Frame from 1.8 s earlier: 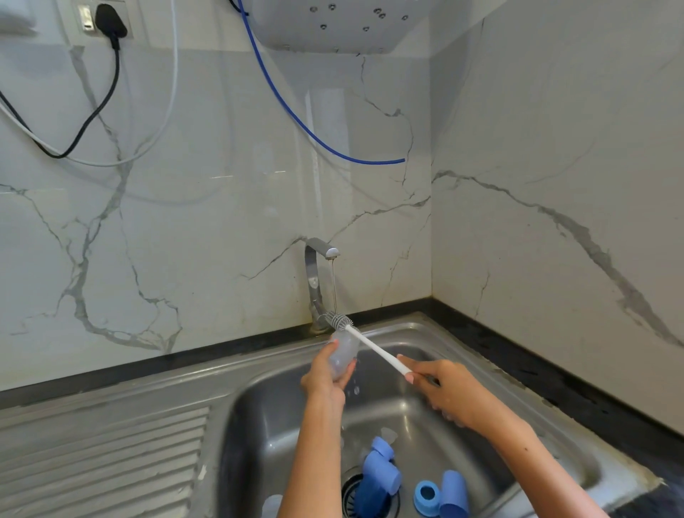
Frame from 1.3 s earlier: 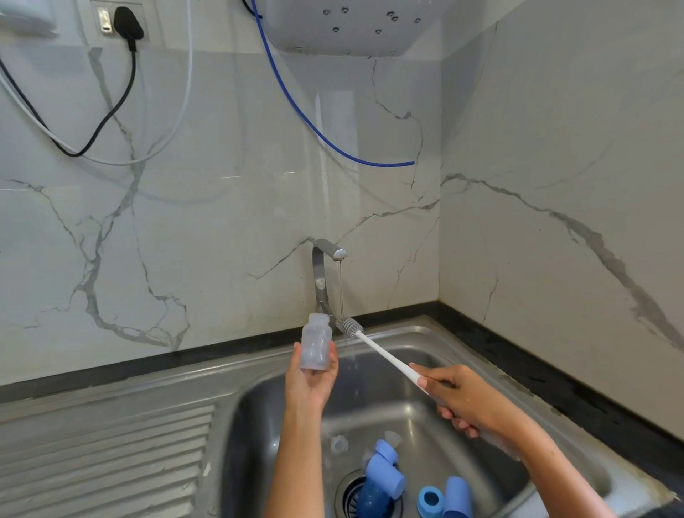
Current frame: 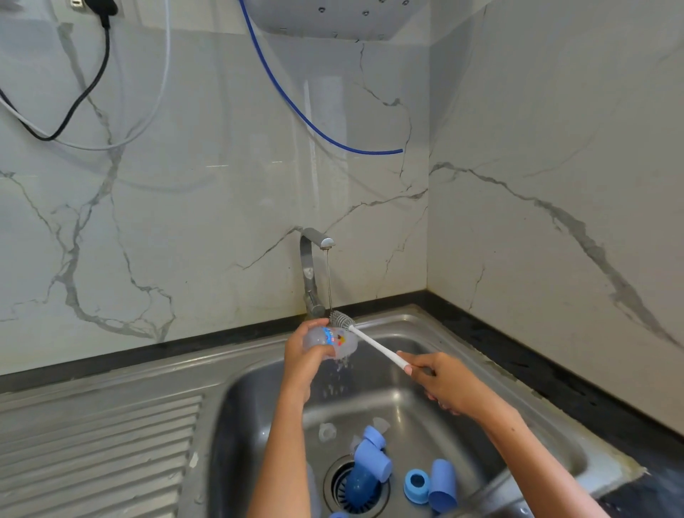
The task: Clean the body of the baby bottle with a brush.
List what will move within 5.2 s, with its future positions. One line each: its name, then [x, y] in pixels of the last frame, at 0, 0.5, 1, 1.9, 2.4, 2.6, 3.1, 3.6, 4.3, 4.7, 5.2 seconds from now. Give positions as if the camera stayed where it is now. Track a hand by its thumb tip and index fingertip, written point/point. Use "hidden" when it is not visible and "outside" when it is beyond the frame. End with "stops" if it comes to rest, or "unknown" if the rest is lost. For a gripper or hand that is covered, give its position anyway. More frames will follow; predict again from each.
small clear baby bottle with printed picture: [330, 342] [316, 333] [333, 336] [327, 322] [316, 344] [321, 350] [323, 344] [342, 325] [329, 336] [332, 344] [325, 335]
white and grey bottle brush: [400, 361] [422, 358] [427, 370] [403, 377] [396, 388] [400, 384] [396, 384] [404, 366] [396, 373] [399, 377] [391, 365]
left hand: [334, 352]/[328, 322] [297, 328]/[310, 330] [320, 316]/[328, 323] [306, 327]/[317, 318] [312, 322]/[317, 326] [300, 336]/[309, 336] [320, 323]/[322, 324] [338, 329]/[336, 326] [317, 329]/[315, 325] [327, 334]/[320, 336] [319, 326]/[321, 338]
right hand: [408, 363]/[397, 348] [430, 359]/[415, 350] [438, 371]/[421, 363] [405, 369]/[395, 376] [395, 381]/[384, 382] [405, 384]/[393, 379] [398, 378]/[389, 384] [411, 365]/[401, 369] [401, 372]/[390, 374] [405, 375]/[401, 381] [396, 368]/[389, 357]

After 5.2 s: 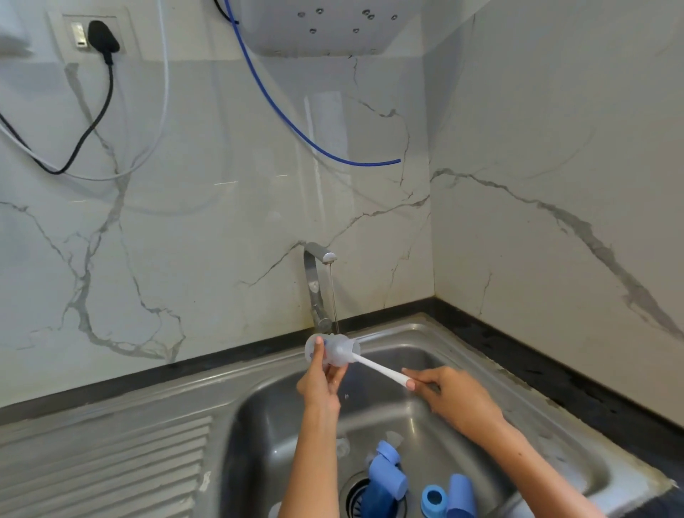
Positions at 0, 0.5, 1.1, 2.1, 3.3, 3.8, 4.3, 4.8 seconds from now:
small clear baby bottle with printed picture: [332, 349] [329, 349] [328, 345] [355, 334] [338, 361] [336, 354] stops
white and grey bottle brush: [400, 378] [397, 381] [395, 382] [412, 371] [404, 386] [423, 383] [416, 382] [449, 394]
left hand: [326, 341]/[329, 353] [323, 338]/[328, 347] [315, 338]/[331, 343] [352, 367]/[348, 369] [336, 344]/[341, 352] [339, 339]/[320, 348] [328, 338]/[331, 344] [324, 342]/[329, 347]
right hand: [405, 382]/[398, 370] [403, 380]/[397, 375] [400, 382]/[389, 382] [413, 371]/[405, 358] [404, 385]/[398, 376] [428, 386]/[423, 384] [424, 384]/[412, 380] [454, 387]/[457, 409]

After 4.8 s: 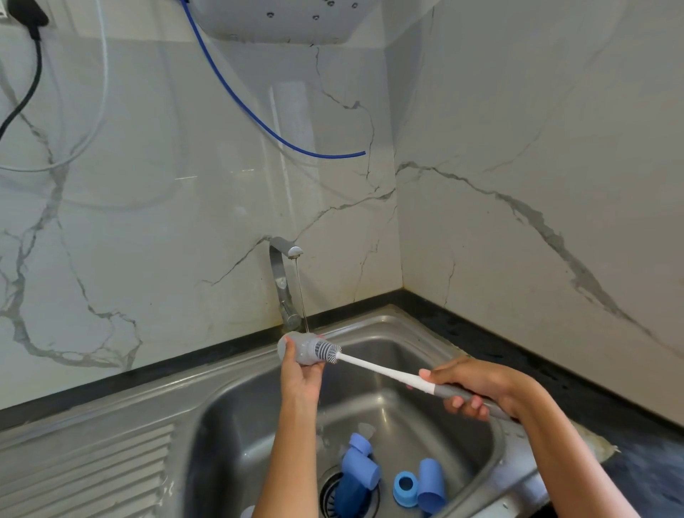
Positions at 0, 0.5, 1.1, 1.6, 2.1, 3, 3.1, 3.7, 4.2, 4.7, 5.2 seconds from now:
small clear baby bottle with printed picture: [305, 348] [323, 353] [246, 412] [255, 432] [140, 416] outside outside outside outside outside outside
white and grey bottle brush: [417, 382] [409, 377] [286, 423] [293, 438] [203, 432] [179, 470] stops
left hand: [293, 339]/[299, 344] [338, 346]/[303, 346] [261, 425]/[236, 390] [268, 454]/[220, 399] [146, 420]/[87, 390] outside outside outside outside outside outside
right hand: [421, 376]/[425, 396] [412, 369]/[412, 390] [295, 422]/[275, 421] [301, 444]/[289, 431] [213, 442]/[197, 454] [184, 486]/[177, 484] [184, 485]/[174, 487] [183, 484]/[175, 484] [180, 486]/[171, 483] [177, 486]/[163, 482] [176, 485]/[172, 473]

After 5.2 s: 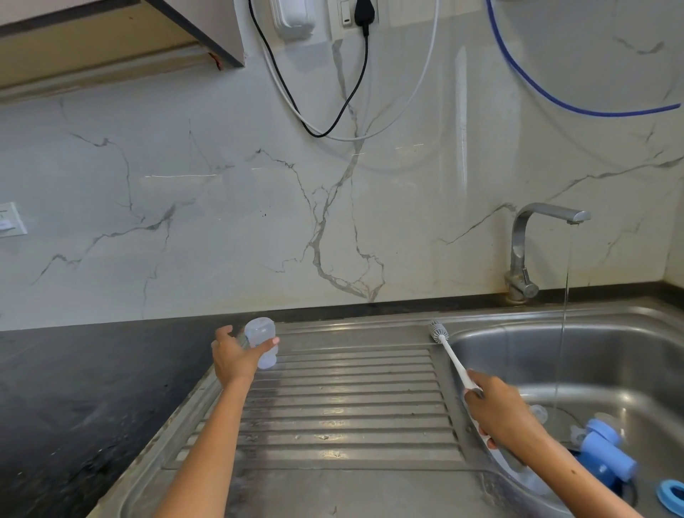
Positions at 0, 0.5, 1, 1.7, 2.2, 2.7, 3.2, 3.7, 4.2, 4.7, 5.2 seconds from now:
white and grey bottle brush: [468, 382] [506, 368] outside outside [678, 393] [673, 367] [671, 370] outside [678, 395] [659, 388] [669, 393]
slim clear baby bottle: [526, 458] [526, 458] [526, 458] [531, 462] [583, 366] [574, 335] [551, 328] [523, 325] [590, 329] [544, 315] [557, 330]
left hand: [274, 338]/[230, 328] [347, 330]/[323, 310] [548, 385]/[530, 371] [549, 441]/[500, 414] [572, 347]/[553, 355] [561, 324]/[567, 341] [533, 300]/[536, 317] [520, 305]/[517, 315] [596, 330]/[581, 337] [529, 299]/[533, 305] [563, 316]/[548, 316]
right hand: [471, 391]/[457, 382] [519, 381]/[501, 375] outside outside outside/[670, 397] outside/[657, 353] [680, 378]/[659, 350] outside/[672, 368] outside/[661, 372] [670, 386]/[644, 378] [681, 389]/[660, 389]

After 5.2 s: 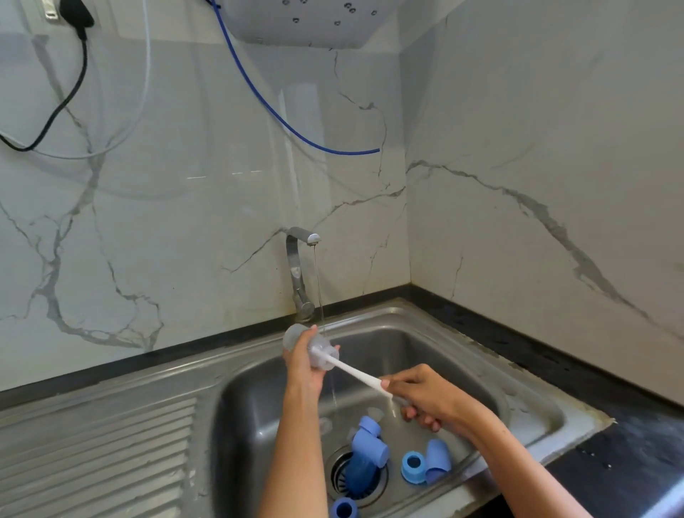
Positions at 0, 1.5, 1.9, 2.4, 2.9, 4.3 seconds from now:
white and grey bottle brush: [377, 385] [396, 361] [396, 360] [403, 365] [400, 370] [409, 382]
left hand: [319, 330]/[313, 332] [308, 330]/[306, 341] [310, 328]/[308, 347] [314, 328]/[315, 347] [305, 323]/[315, 338] [317, 334]/[312, 347]
right hand: [382, 379]/[373, 382] [399, 358]/[392, 337] [395, 355]/[387, 334] [405, 362]/[396, 342] [401, 372]/[391, 352] [414, 388]/[407, 384]

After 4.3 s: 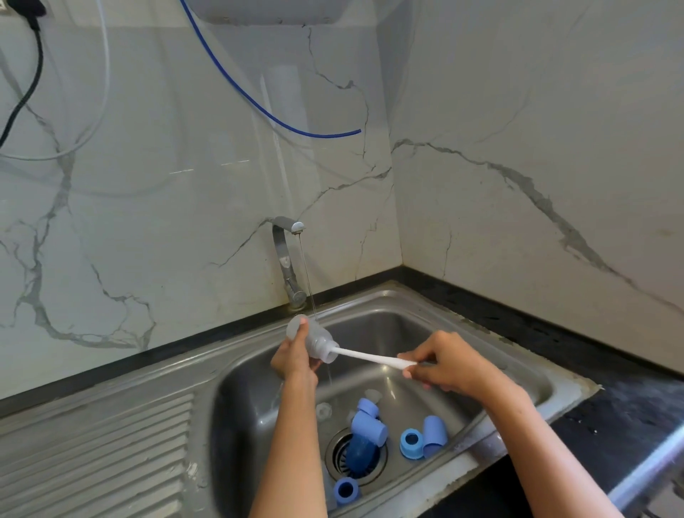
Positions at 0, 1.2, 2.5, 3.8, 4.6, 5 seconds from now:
white and grey bottle brush: [401, 364] [384, 358] [385, 356] [401, 350] [397, 344] [386, 344]
slim clear baby bottle: [313, 339] [318, 327] [305, 340] [303, 330] stops
left hand: [308, 323]/[304, 336] [310, 317]/[316, 329] [300, 324]/[293, 350] [293, 322]/[292, 338] [298, 328]/[291, 334] [313, 323]/[296, 335]
right hand: [406, 370]/[399, 366] [386, 363]/[381, 361] [385, 350]/[378, 329] [404, 349]/[395, 341] [403, 344]/[391, 329] [392, 348]/[378, 329]

